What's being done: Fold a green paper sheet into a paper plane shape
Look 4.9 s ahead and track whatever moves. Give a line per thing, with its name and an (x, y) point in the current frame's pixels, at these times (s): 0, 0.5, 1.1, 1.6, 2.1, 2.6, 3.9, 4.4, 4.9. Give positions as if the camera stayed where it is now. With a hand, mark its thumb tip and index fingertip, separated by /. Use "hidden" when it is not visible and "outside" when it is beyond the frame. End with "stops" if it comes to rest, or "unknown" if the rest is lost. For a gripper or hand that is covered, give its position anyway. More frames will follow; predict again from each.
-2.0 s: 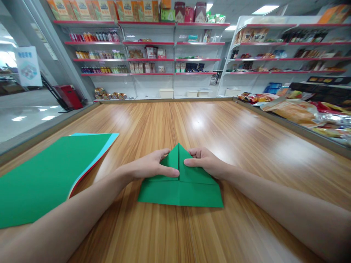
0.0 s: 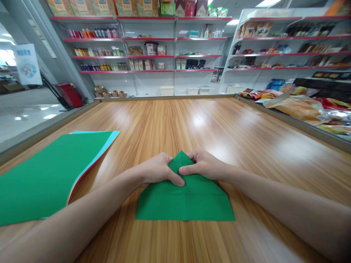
green folded paper sheet: (184, 193) (184, 198) (186, 192) (185, 177) (183, 173) (180, 175) stops
left hand: (185, 186)/(185, 178) (186, 189)/(186, 182) (187, 180)/(186, 176) (182, 181)/(182, 140) (173, 163)/(182, 155) (171, 168)/(179, 161) (168, 171)/(177, 163) (152, 171)/(160, 160) (152, 156)/(149, 163)
right hand: (181, 173)/(181, 174) (180, 166)/(182, 171) (181, 164)/(181, 166) (185, 161)/(178, 152) (184, 157)/(186, 153) (183, 163)/(183, 148) (183, 164)/(176, 152) (183, 165)/(176, 151) (181, 166)/(174, 151)

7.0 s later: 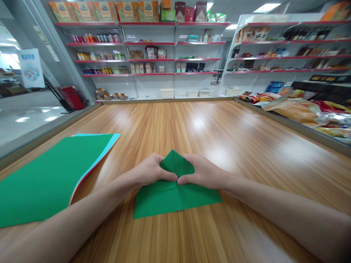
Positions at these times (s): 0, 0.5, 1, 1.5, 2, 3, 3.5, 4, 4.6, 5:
green folded paper sheet: (176, 189) (172, 186) (181, 206) (182, 207) (182, 202) (180, 199) (180, 200) (177, 178) (177, 168) (175, 167)
left hand: (179, 180)/(180, 175) (174, 175)/(177, 169) (183, 195)/(182, 192) (183, 194)/(179, 193) (184, 190)/(181, 190) (179, 187)/(178, 187) (177, 186)/(177, 187) (173, 167)/(169, 144) (172, 165)/(177, 159) (169, 166)/(174, 164)
right hand: (177, 184)/(173, 169) (183, 175)/(182, 174) (178, 178)/(179, 180) (182, 167)/(177, 174) (178, 173)/(182, 178) (177, 177)/(177, 176) (181, 190)/(181, 186) (180, 169)/(178, 158) (181, 166)/(179, 161) (182, 165)/(186, 169)

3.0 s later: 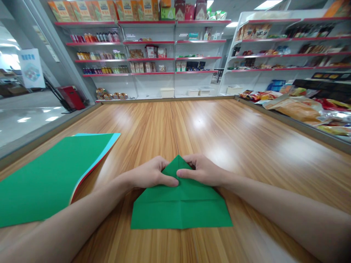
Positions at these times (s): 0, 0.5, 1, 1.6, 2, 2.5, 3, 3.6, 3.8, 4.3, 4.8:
green folded paper sheet: (181, 199) (180, 200) (178, 178) (177, 167) (176, 167) (178, 168) (177, 169) (177, 168) (176, 169) (172, 174) (172, 178)
left hand: (180, 187)/(178, 187) (178, 185)/(178, 187) (174, 166)/(169, 143) (173, 164)/(178, 159) (170, 166)/(175, 163) (169, 167)/(176, 167) (168, 168)/(174, 167) (162, 178)/(179, 164) (166, 176)/(181, 165) (172, 162)/(172, 154) (174, 166)/(169, 153)
right hand: (178, 176)/(178, 176) (182, 190)/(181, 186) (181, 168)/(179, 157) (182, 165)/(180, 161) (183, 165)/(186, 168) (186, 165)/(189, 171) (186, 167)/(190, 171) (182, 172)/(179, 169) (180, 172)/(176, 155) (180, 169)/(173, 160) (179, 174)/(191, 166)

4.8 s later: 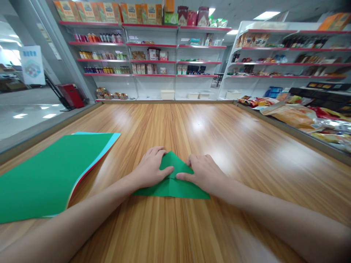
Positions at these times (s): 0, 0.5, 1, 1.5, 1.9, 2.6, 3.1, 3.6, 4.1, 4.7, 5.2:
green folded paper sheet: (170, 179) (166, 183) (169, 167) (169, 167) (168, 169) (171, 169) (172, 166) stops
left hand: (173, 168)/(168, 155) (169, 168)/(169, 162) (164, 172)/(171, 162) (160, 164)/(167, 164) (167, 159)/(169, 146) (168, 170)/(176, 167) (168, 167)/(173, 165) (168, 168)/(172, 166) (170, 183)/(173, 166) (170, 181)/(174, 167) (171, 177)/(174, 168)
right hand: (177, 176)/(189, 168) (178, 174)/(184, 178) (185, 156)/(182, 159) (185, 158)/(182, 163) (183, 158)/(184, 160) (180, 170)/(175, 166) (178, 172)/(176, 165) (176, 178)/(175, 164) (176, 180)/(174, 168) (176, 178)/(174, 170) (176, 181)/(174, 170)

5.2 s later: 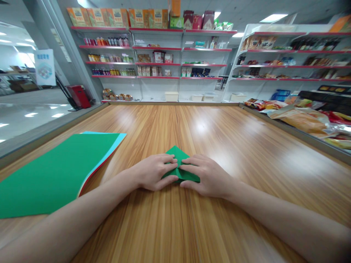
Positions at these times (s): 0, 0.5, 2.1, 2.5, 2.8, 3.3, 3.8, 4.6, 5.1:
left hand: (177, 179)/(180, 170) (176, 185)/(179, 168) (146, 173)/(166, 173) unknown
right hand: (182, 183)/(180, 172) (182, 181)/(177, 167) (183, 177)/(181, 170) (183, 177)/(182, 170) (183, 178)/(182, 171) (185, 174)/(179, 169) (186, 170)/(180, 170) (186, 172)/(180, 174) (185, 176)/(179, 175)

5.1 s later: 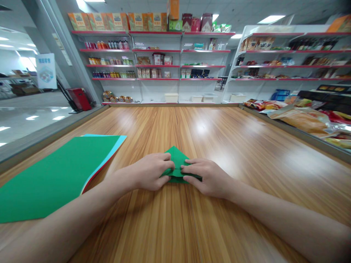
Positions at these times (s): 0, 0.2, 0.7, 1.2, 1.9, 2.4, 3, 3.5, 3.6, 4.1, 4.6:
green folded paper sheet: (177, 166) (177, 166) (176, 166) (176, 166) (176, 166) (176, 169) (176, 187) (189, 173) (190, 172) (191, 174) (193, 174)
left hand: (168, 178)/(174, 174) (168, 177)/(173, 173) (168, 177)/(173, 173) (169, 175)/(173, 170) (171, 169)/(175, 171) (173, 170)/(169, 172) (175, 170)/(179, 170) (188, 161)/(186, 161) (183, 158)/(180, 150) (187, 169)/(179, 160) (188, 167)/(181, 161)
right hand: (186, 178)/(180, 176) (186, 178)/(180, 177) (186, 179)/(181, 177) (186, 177)/(180, 176) (186, 171)/(183, 174) (187, 166)/(187, 171) (189, 163)/(193, 142) (189, 169)/(183, 163) (190, 170)/(184, 163) (193, 172)/(184, 164) (197, 166)/(188, 162)

